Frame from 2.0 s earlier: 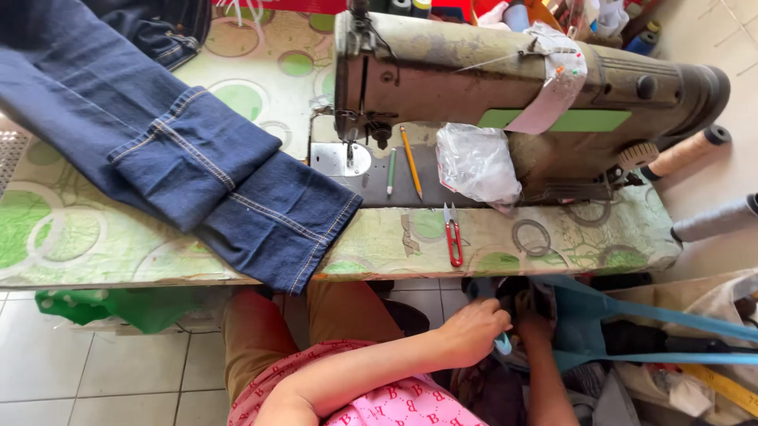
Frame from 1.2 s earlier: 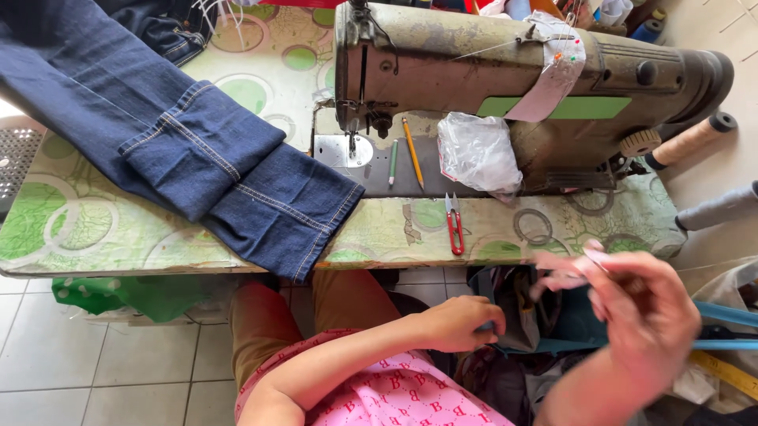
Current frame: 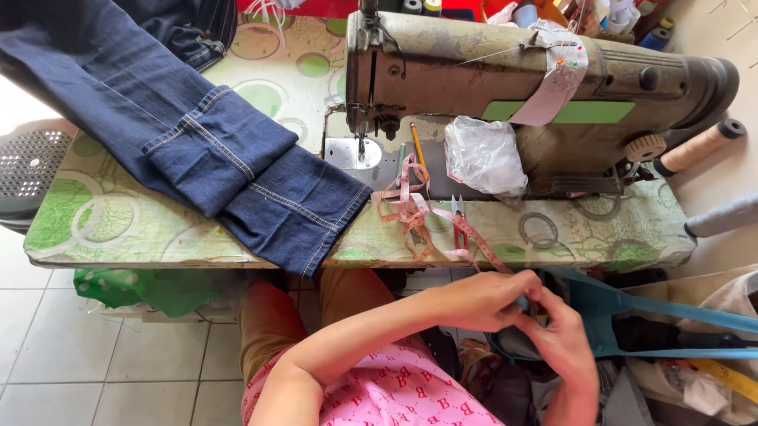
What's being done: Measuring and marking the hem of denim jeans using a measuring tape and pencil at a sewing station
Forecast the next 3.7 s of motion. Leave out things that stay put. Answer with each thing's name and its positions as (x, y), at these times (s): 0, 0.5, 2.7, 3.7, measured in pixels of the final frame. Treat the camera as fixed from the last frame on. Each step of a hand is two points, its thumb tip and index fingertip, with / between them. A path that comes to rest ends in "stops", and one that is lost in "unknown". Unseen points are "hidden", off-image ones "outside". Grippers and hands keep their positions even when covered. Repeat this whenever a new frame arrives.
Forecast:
pink measuring tape: (413, 211) (413, 211) (421, 208) (415, 181)
blue tote bag: (586, 314) (614, 311) (555, 331) (506, 350)
left hand: (513, 312)/(533, 296) (533, 284)/(543, 283) (445, 259)/(436, 250) (251, 206)/(253, 213)
right hand: (511, 315)/(519, 294) (508, 303)/(500, 309) (706, 348)/(731, 344) (534, 164)/(540, 160)

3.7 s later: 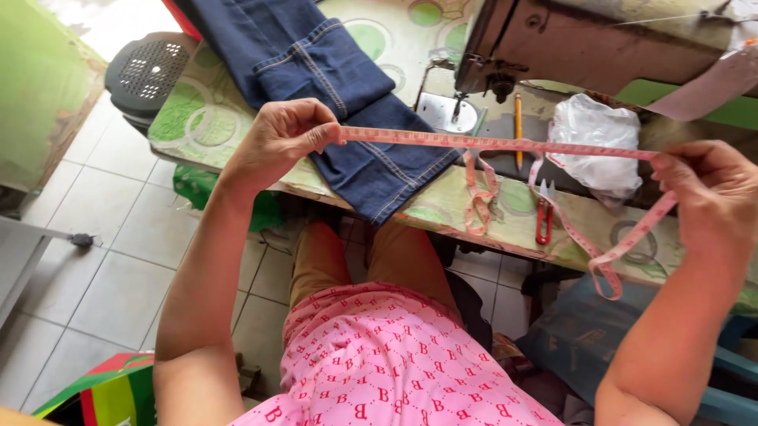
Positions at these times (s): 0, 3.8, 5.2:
pink measuring tape: (509, 144) (529, 358) (460, 309)
left hand: (341, 128)/(339, 137) (101, 348)/(81, 271) (275, 285)/(286, 271)
right hand: (655, 156)/(665, 153) (496, 303)/(484, 309) (442, 286)/(436, 283)

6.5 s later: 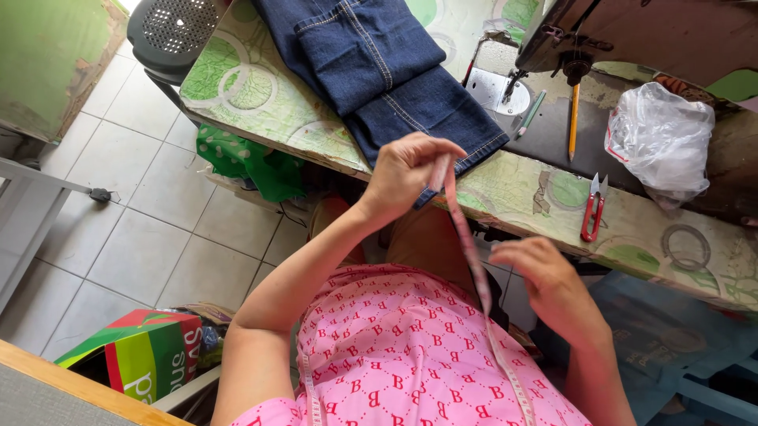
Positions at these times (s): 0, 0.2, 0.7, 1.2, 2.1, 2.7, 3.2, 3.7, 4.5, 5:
pink measuring tape: (471, 254) (459, 249) (460, 163) (461, 165) (464, 165) (464, 162) stops
left hand: (454, 163)/(465, 154) (482, 188)/(485, 176) (440, 131)/(431, 130) (447, 138)/(434, 138) (444, 175)/(452, 145) (446, 172)/(453, 145) (447, 168)/(454, 144) (448, 168)/(454, 143) (452, 176)/(461, 144) (453, 178)/(461, 146)
right hand: (516, 260)/(491, 254) (471, 225)/(488, 197) (473, 179)/(477, 167) (474, 179)/(474, 169) (478, 182)/(480, 175) stops

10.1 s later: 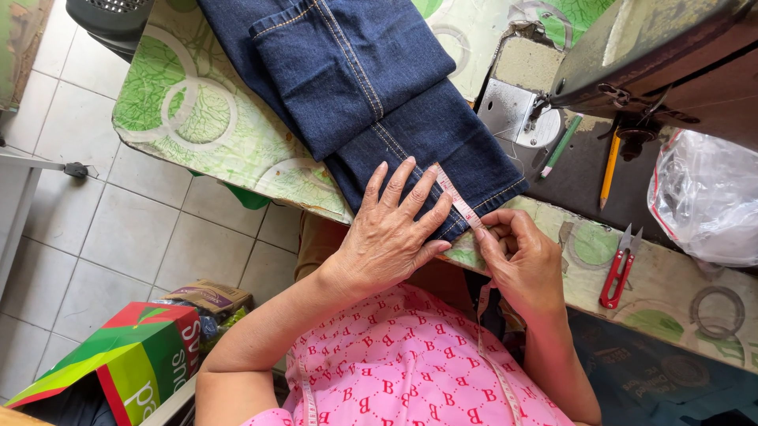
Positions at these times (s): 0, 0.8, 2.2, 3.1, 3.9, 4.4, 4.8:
pink measuring tape: (468, 214) (469, 215) (484, 236) (479, 237) (488, 244) (446, 200) (440, 202)
blue denim jeans: (355, 80) (355, 80) (355, 80) (355, 80) (355, 80) (343, 49) (350, 67)
green marking pencil: (561, 146) (561, 146) (561, 146) (561, 203) (476, 189) (464, 208) (460, 202)
left hand: (455, 243)/(452, 196) (454, 240)/(453, 194) (453, 246)/(465, 213) (455, 249)/(463, 216) (430, 206)/(432, 183) (329, 85)/(271, 35) (312, 39)/(286, 29)
right hand: (484, 231)/(487, 220) (483, 231)/(488, 227) (592, 190)/(601, 183) (557, 230)/(560, 210) (461, 199)/(467, 170) (453, 215)/(458, 195) (453, 215)/(462, 213)

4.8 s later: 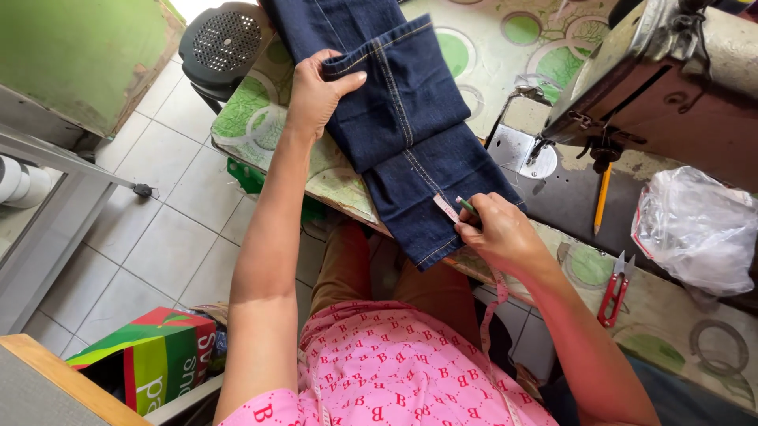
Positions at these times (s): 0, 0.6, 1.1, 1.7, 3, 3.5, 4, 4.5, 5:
pink measuring tape: (452, 214) (543, 296) (540, 289) (528, 285) (472, 223) (473, 229) stops
blue denim jeans: (391, 101) (389, 90) (391, 124) (392, 133) stops
green marking pencil: (468, 208) (594, 257) (553, 213) (537, 209) (508, 235) (509, 246) stops
left hand: (367, 80)/(350, 71) (431, 250)/(459, 238) (454, 249)/(454, 235) (445, 243)/(457, 236) (454, 195)/(461, 195) (449, 200)/(456, 199) (458, 234)/(468, 218) (461, 251)/(472, 222) (462, 254)/(475, 226)
right hand: (463, 226)/(470, 226) (562, 255)/(565, 247) (526, 214)/(535, 196) (526, 213)/(530, 204) (476, 242)/(480, 227) (480, 249)/(484, 238) stops

